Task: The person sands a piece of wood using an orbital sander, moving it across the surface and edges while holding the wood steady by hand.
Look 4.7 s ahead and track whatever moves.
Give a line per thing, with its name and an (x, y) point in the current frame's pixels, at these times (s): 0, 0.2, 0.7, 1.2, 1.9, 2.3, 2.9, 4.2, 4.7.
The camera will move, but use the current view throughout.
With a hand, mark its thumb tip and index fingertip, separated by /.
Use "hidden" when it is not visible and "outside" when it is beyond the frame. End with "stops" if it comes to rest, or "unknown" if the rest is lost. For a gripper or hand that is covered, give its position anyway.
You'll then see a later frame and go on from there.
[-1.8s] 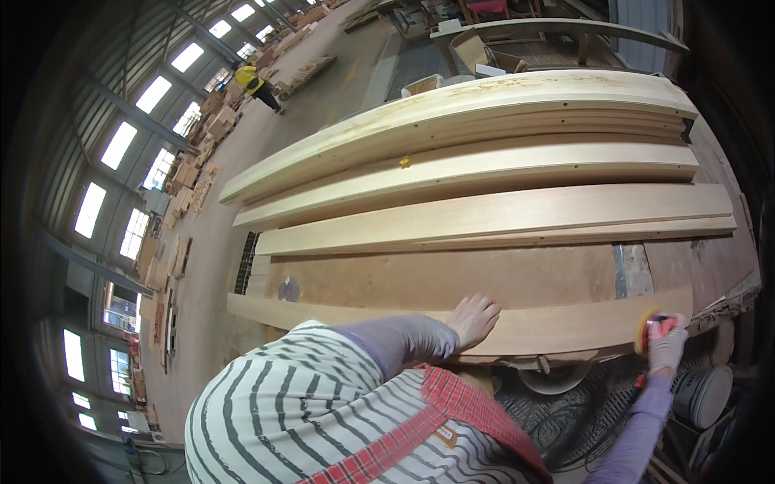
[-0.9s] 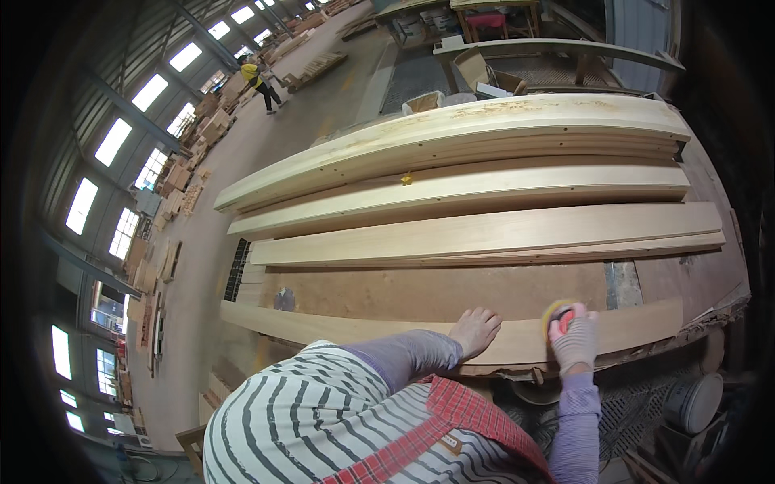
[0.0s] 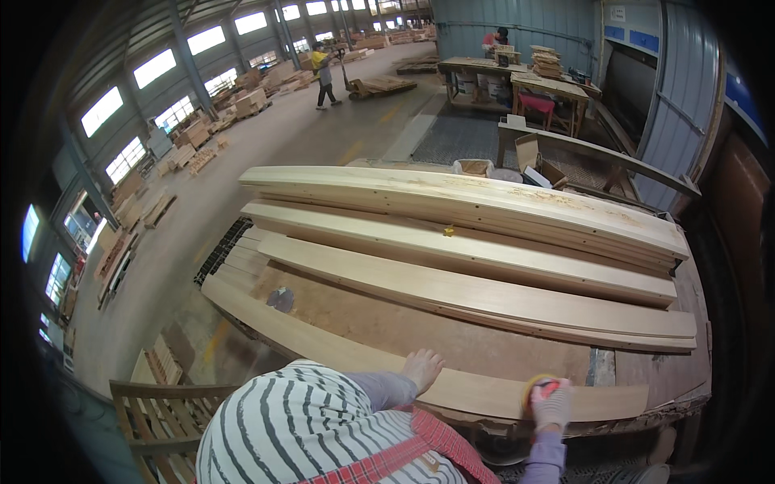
red and yellow orbital sander: (541, 393) (606, 402) (477, 377) (573, 394) (590, 406) (513, 408) (514, 412) (605, 424) (633, 397)
long pale wooden plank: (401, 375) (404, 377) (401, 372) (405, 372) (416, 376) (417, 374) (438, 378) (467, 397) (464, 397)
left hand: (443, 365)/(439, 363) (442, 370)/(438, 369) (447, 366)/(443, 364) (446, 366)/(441, 365) (448, 364)/(443, 363) (447, 361)/(441, 361) (479, 372)/(474, 369) (461, 380)/(458, 377) (457, 382)/(456, 379)
right hand: (543, 389)/(556, 385) (611, 390)/(621, 392) (477, 379)/(493, 370) (573, 386)/(583, 387) (589, 399)/(606, 397) (512, 408)/(524, 403) (510, 416)/(523, 406) (603, 421)/(618, 421) (637, 391)/(652, 391)

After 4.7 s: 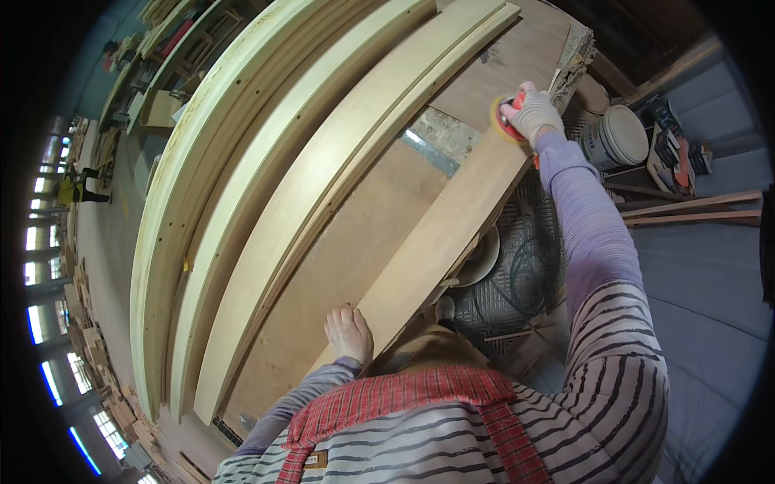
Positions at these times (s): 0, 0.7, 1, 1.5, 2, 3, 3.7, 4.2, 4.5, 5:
red and yellow orbital sander: (511, 116) (402, 249) (492, 174) (363, 287) (470, 174) hidden (392, 289) (400, 292) (452, 231) (346, 306)
long pale wooden plank: (380, 310) (361, 321) (349, 350) (339, 359) (337, 368) (321, 378) (348, 341) (352, 333) (356, 327) (351, 332)
left hand: (359, 313)/(355, 311) (347, 311)/(345, 312) (339, 344)/(335, 343) (337, 336)/(334, 336) (343, 334)/(341, 331) (345, 330)/(342, 325) (329, 337)/(325, 335) stops
right hand: (506, 109)/(524, 90) (403, 253)/(405, 239) (484, 165)/(501, 148) (363, 291)/(364, 268) (465, 163)/(477, 145) (412, 280)/(417, 257) (392, 297)/(398, 271) (401, 301)/(412, 279) (444, 237)/(459, 209) (354, 306)/(349, 286)

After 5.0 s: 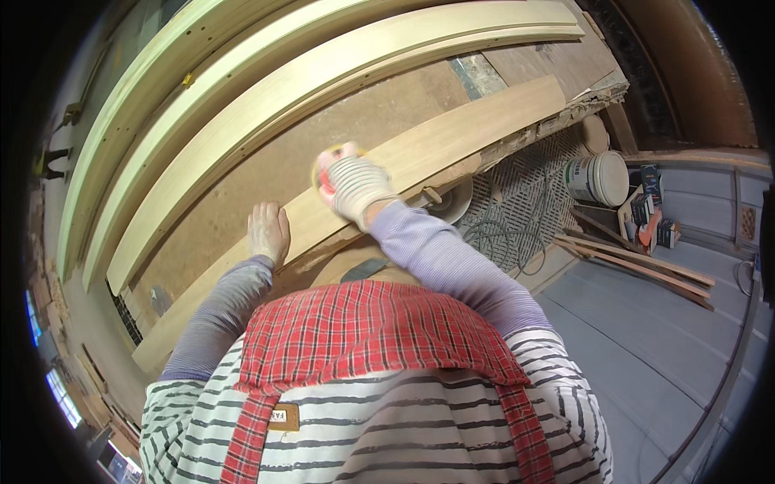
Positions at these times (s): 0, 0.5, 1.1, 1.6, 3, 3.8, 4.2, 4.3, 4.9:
red and yellow orbital sander: (332, 177) (510, 105) (322, 183) (348, 161) (400, 161) (317, 226) (303, 233) (292, 250) (449, 126)
long pale wooden plank: (314, 217) (321, 217) (300, 219) (277, 240) (306, 211) (295, 218) (315, 202) (317, 203) (317, 212)
left hand: (283, 212)/(280, 211) (285, 216)/(281, 213) (292, 208)/(288, 206) (222, 262)/(222, 259) (256, 232)/(256, 220) (260, 229)/(260, 218) (260, 229)/(259, 219) (259, 229)/(258, 220) (256, 237)/(255, 227)
right hand: (341, 178)/(344, 158) (509, 92)/(532, 89) (324, 187)/(339, 162) (341, 155)/(360, 140) (394, 155)/(416, 142) (320, 234)/(333, 214) (303, 245)/(315, 230) (294, 261)/(302, 241) (446, 123)/(471, 116)

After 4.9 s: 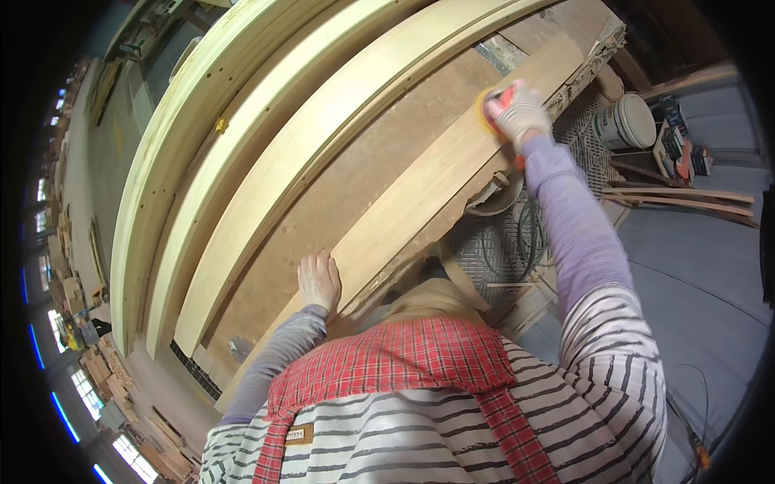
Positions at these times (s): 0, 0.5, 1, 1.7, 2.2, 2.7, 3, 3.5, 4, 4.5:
red and yellow orbital sander: (499, 108) (447, 150) (496, 100) (426, 163) (349, 237) (349, 245) (443, 152) (414, 187) (404, 186) (351, 253)
long pale wooden plank: (390, 220) (395, 213) (389, 219) (352, 250) (340, 264) (359, 257) (370, 247) (365, 248) (365, 247) (389, 211)
left hand: (333, 259)/(329, 250) (332, 258)/(328, 250) (335, 257)/(330, 250) (293, 357)/(259, 331) (289, 351)/(262, 322) (310, 288)/(307, 284) stops
right hand: (497, 105)/(516, 93) (449, 158)/(461, 135) (491, 91)/(508, 81) (410, 151)/(430, 135) (343, 235)/(352, 218) (348, 255)/(356, 224) (432, 148)/(455, 121) (410, 189)/(424, 159) (402, 189)/(415, 159) (354, 265)/(353, 245)

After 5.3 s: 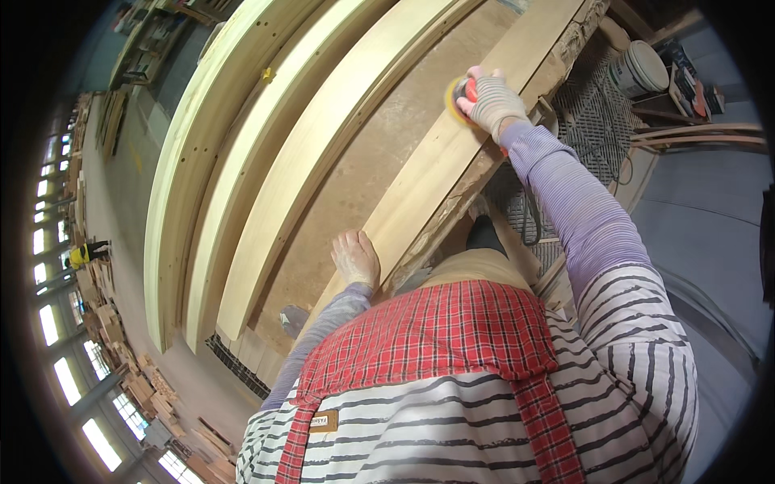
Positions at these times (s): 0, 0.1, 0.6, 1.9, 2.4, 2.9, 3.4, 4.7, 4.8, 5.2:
red and yellow orbital sander: (466, 97) (469, 95) (469, 82) (454, 124) (459, 118) (350, 241) (451, 113) (450, 160) (420, 190) (416, 213)
long pale wooden plank: (436, 157) (437, 154) (437, 157) (432, 159) (410, 193) (407, 191) (408, 195) (419, 171) (416, 177) (433, 140)
left hand: (364, 234)/(360, 235) (364, 233)/(360, 234) (365, 232)/(362, 233) (363, 227)/(359, 227) (330, 299)/(317, 292) (337, 307)/(313, 296) (346, 308)/(318, 295) (279, 353)/(283, 354) (286, 351)/(288, 353) (324, 353)/(292, 345)
right hand: (465, 101)/(472, 77) (465, 98)/(473, 74) (462, 85)/(471, 59) (452, 129)/(458, 106) (444, 117)/(456, 91) (353, 245)/(350, 227) (435, 111)/(447, 84) (435, 157)/(451, 132) (415, 189)/(429, 171) (421, 224)/(425, 200)

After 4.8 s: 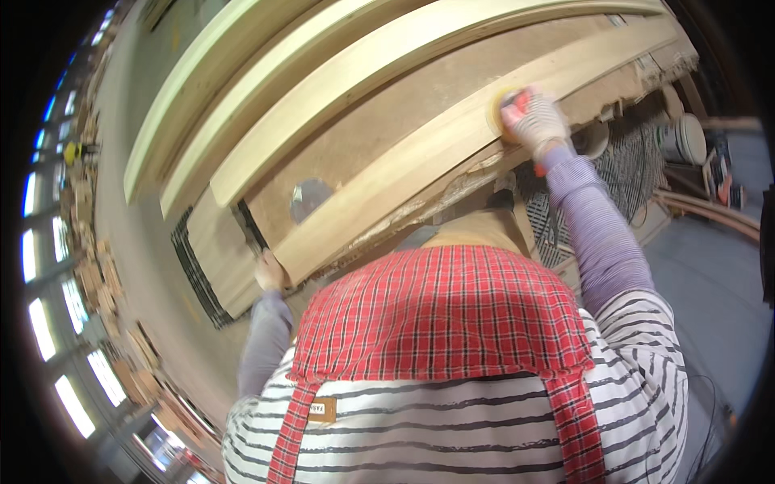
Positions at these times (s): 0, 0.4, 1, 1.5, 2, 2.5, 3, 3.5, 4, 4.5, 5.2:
red and yellow orbital sander: (513, 113) (504, 129) (483, 133) (547, 61) (535, 60) (477, 86) (463, 93) (493, 131) (332, 196) (326, 242) (308, 268)
long pale wooden plank: (481, 121) (506, 99) (528, 83) (524, 92) (519, 97) (520, 90) (519, 94) (482, 123) (443, 145) (424, 155) (424, 156)
left hand: (271, 248)/(269, 252) (312, 263)/(279, 243) (334, 251)/(303, 207) (341, 252)/(309, 208) (349, 254)/(316, 209) (348, 249)/(317, 206) (353, 244)/(320, 200) (320, 273)/(306, 247) (316, 276)/(304, 253) (286, 254)/(281, 240) (291, 235)/(301, 228)
right hand: (513, 107)/(526, 102) (505, 140)/(515, 123) (482, 147)/(483, 127) (544, 59)/(556, 48) (532, 57)/(546, 44) (479, 87)/(487, 69) (463, 89)/(473, 75) (483, 121)/(507, 106) (330, 199)/(333, 174) (333, 252)/(328, 236) (319, 277)/(308, 266)

